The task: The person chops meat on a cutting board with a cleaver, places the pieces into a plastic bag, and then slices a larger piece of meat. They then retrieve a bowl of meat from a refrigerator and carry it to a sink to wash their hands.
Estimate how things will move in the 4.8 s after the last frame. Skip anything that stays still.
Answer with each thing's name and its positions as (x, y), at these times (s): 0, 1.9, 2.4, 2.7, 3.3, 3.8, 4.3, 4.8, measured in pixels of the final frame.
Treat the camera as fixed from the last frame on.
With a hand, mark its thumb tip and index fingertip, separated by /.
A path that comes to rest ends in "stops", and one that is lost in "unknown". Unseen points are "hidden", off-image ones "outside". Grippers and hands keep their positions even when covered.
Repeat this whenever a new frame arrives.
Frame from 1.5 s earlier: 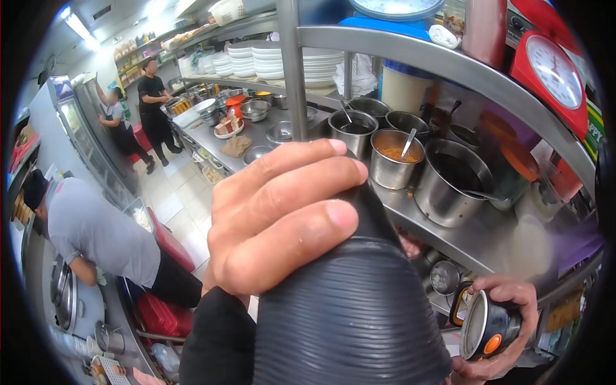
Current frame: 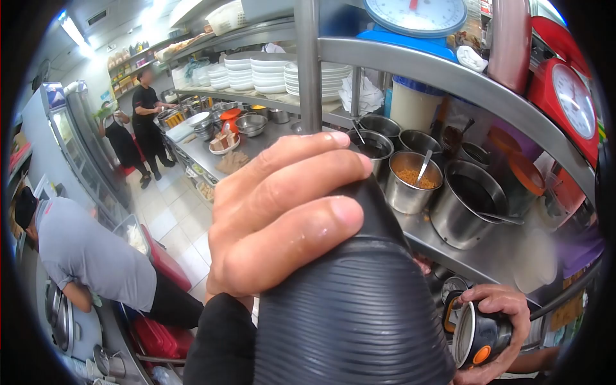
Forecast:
black ribbed insulated bottle: (348, 294) (394, 264) (434, 294) (475, 300) (559, 304) hidden (564, 304) (492, 330)
black bottle lid with orange button: (479, 335) (504, 266) (501, 321) (504, 335) (529, 357) (542, 355) hidden (541, 353)
left hand: (386, 235)/(355, 193) (394, 298)/(427, 289) (456, 291)/(477, 264) (488, 299)/(504, 268) (561, 299)/(571, 269) unknown
right hand: (443, 364)/(486, 300) (478, 278)/(511, 242) (479, 321)/(519, 307) (483, 335)/(523, 323) (510, 358)/(543, 339) (524, 358)/(555, 339) unknown

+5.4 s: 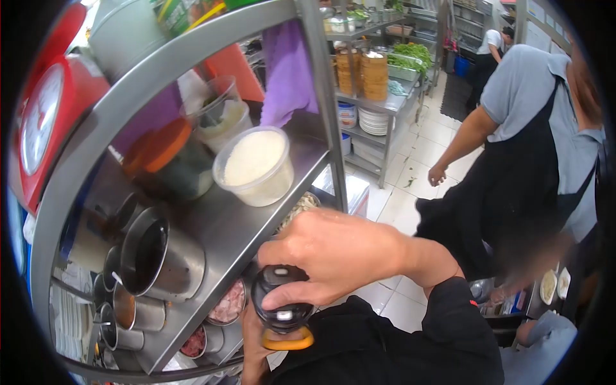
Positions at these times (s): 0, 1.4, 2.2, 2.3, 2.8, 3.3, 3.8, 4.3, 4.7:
right hand: (286, 309)/(264, 265) outside/(120, 321) outside outside outside unknown

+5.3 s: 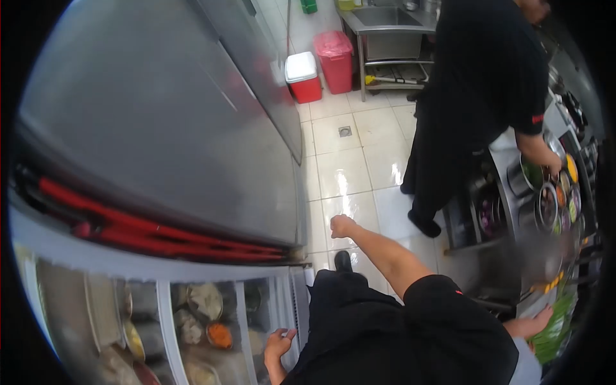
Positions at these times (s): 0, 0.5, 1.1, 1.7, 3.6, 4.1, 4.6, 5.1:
steel bowl of marinated meat: hidden hidden hidden hidden (127, 5) outside outside outside
left hand: (294, 325)/(283, 327) (310, 88)/(304, 92) (260, 50)/(256, 55) (252, 3)/(254, 5) unknown
right hand: (336, 231)/(337, 227) (379, 176)/(386, 173) (309, 78)/(311, 76) (300, 49)/(300, 50) unknown

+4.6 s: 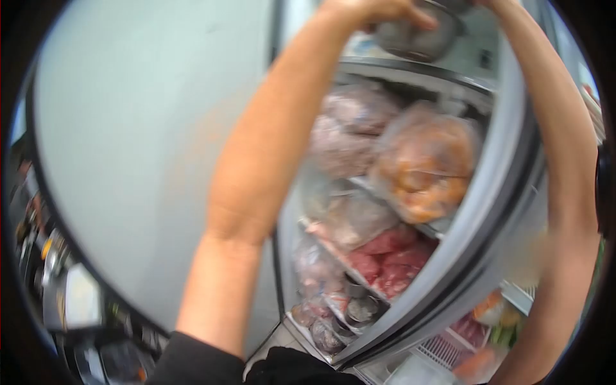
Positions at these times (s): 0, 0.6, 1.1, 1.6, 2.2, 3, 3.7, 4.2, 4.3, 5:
grey steel refrigerator door: (149, 154) (149, 154) (125, 279) (226, 316) (141, 275) hidden hidden hidden hidden hidden
steel bowl of marinated meat: (416, 29) (99, 351) (81, 347) (89, 335) (94, 302) (82, 273) (84, 247) (75, 240) (74, 239) (72, 232)
left hand: (428, 20)/(378, 10) (105, 376)/(74, 353) unknown
right hand: outside (431, 37)/(447, 31) (144, 382)/(142, 373) (205, 353)/(217, 347) (96, 279)/(99, 288) (88, 234)/(93, 246) (106, 247)/(109, 251) (95, 231)/(97, 234) (95, 229)/(98, 232) (88, 185)/(90, 185)

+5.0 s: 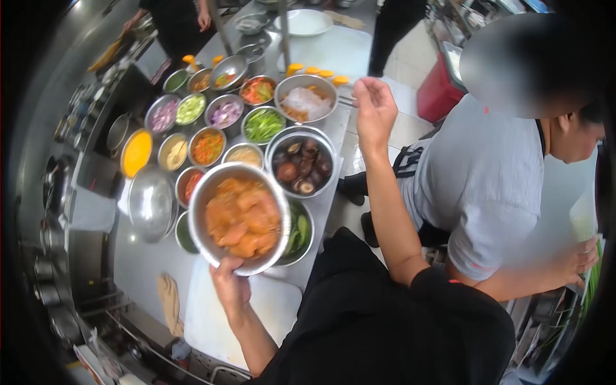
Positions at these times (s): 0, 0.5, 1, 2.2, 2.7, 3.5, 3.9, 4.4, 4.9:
steel bowl of marinated meat: (240, 218) (256, 179) (336, 94) (421, 37) (432, 24) (458, 42) (451, 35) outside outside
left hand: (235, 255)/(232, 235) (255, 215)/(236, 198) (324, 105)/(305, 96) (410, 32)/(412, 35) (425, 20)/(425, 23) (439, 11)/(436, 15) (426, 3)/(423, 6) (411, 3)/(410, 7) outside
right hand: (360, 82)/(362, 79) (408, 86)/(411, 86) (403, 129)/(403, 131) (456, 66)/(455, 70) (441, 27)/(436, 31) (461, 43)/(463, 46) (455, 36)/(455, 38) outside outside

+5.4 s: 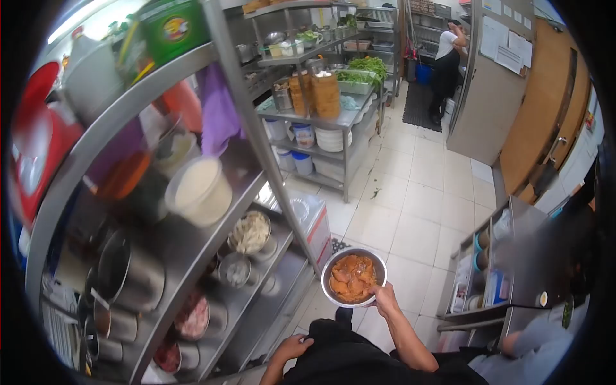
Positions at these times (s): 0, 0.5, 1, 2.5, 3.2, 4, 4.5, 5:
steel bowl of marinated meat: (354, 277) (390, 214) (326, 155) (244, 111) (221, 93) (214, 92) (204, 94) (199, 95)
left hand: (312, 336)/(304, 334) (342, 198)/(339, 210) (326, 193)/(328, 208) (215, 129)/(215, 137) (202, 100)/(202, 104) (209, 94)/(209, 97) (203, 97)/(202, 99) (201, 102)/(199, 104)
right hand: (370, 288)/(368, 280) (402, 217)/(401, 212) (340, 152)/(335, 154) (250, 108)/(250, 111) (225, 90)/(226, 93) (219, 89)/(219, 93) (208, 90)/(208, 90) (201, 87)/(199, 87)

